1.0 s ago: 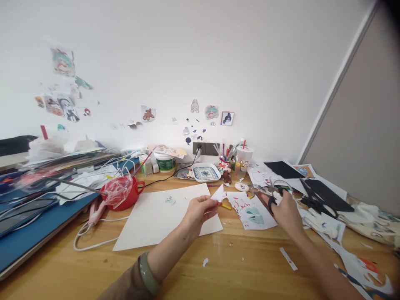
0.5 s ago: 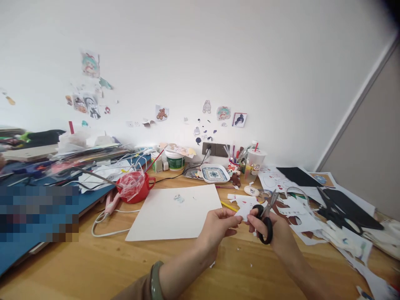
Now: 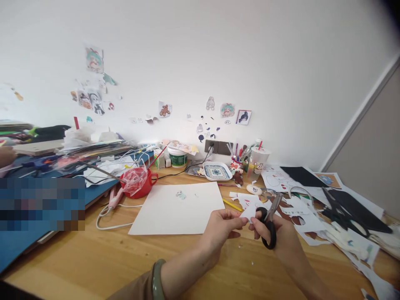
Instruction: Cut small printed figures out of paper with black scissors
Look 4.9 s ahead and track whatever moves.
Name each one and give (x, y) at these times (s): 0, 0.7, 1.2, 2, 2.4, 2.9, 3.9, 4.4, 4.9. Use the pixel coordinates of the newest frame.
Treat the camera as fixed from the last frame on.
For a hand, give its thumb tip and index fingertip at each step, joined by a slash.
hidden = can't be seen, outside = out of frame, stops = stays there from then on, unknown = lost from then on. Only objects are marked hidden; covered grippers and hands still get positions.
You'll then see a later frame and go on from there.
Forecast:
black-handled scissors: (269, 219) (255, 228) (253, 233) (255, 233) (258, 235) stops
small white paper piece with red print: (249, 213) (239, 201) (240, 205) (241, 206) (243, 207) (241, 203) stops
left hand: (249, 219)/(244, 222) (236, 204)/(230, 204) (242, 210)/(234, 209) (245, 211)/(240, 215) stops
right hand: (252, 217)/(254, 223) (243, 227)/(241, 237) (239, 235)/(247, 247) (243, 236)/(253, 254) (245, 240)/(258, 255) (244, 243)/(260, 258) stops

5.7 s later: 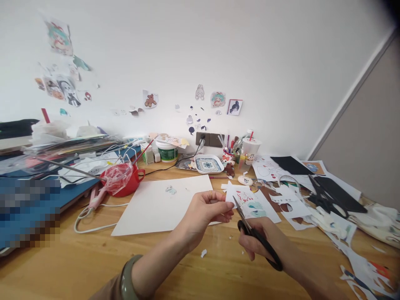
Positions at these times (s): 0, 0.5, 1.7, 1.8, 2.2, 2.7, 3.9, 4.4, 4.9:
left hand: (235, 204)/(228, 206) (235, 206)/(228, 206) (235, 205)/(231, 209) (235, 205)/(231, 210) (236, 205)/(234, 210) (237, 205)/(236, 210) (235, 205)/(230, 205) (231, 200)/(228, 201) (235, 205)/(231, 206)

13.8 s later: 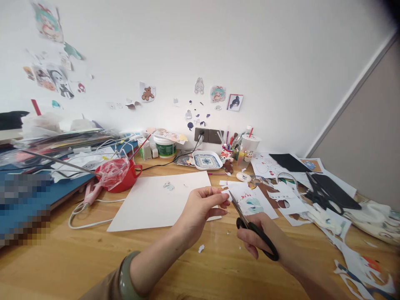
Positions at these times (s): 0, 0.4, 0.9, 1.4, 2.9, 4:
right hand: (235, 230)/(255, 252) (233, 228)/(252, 249) (232, 229)/(254, 249) (232, 228)/(254, 250) (232, 229)/(253, 250) (232, 229)/(247, 250)

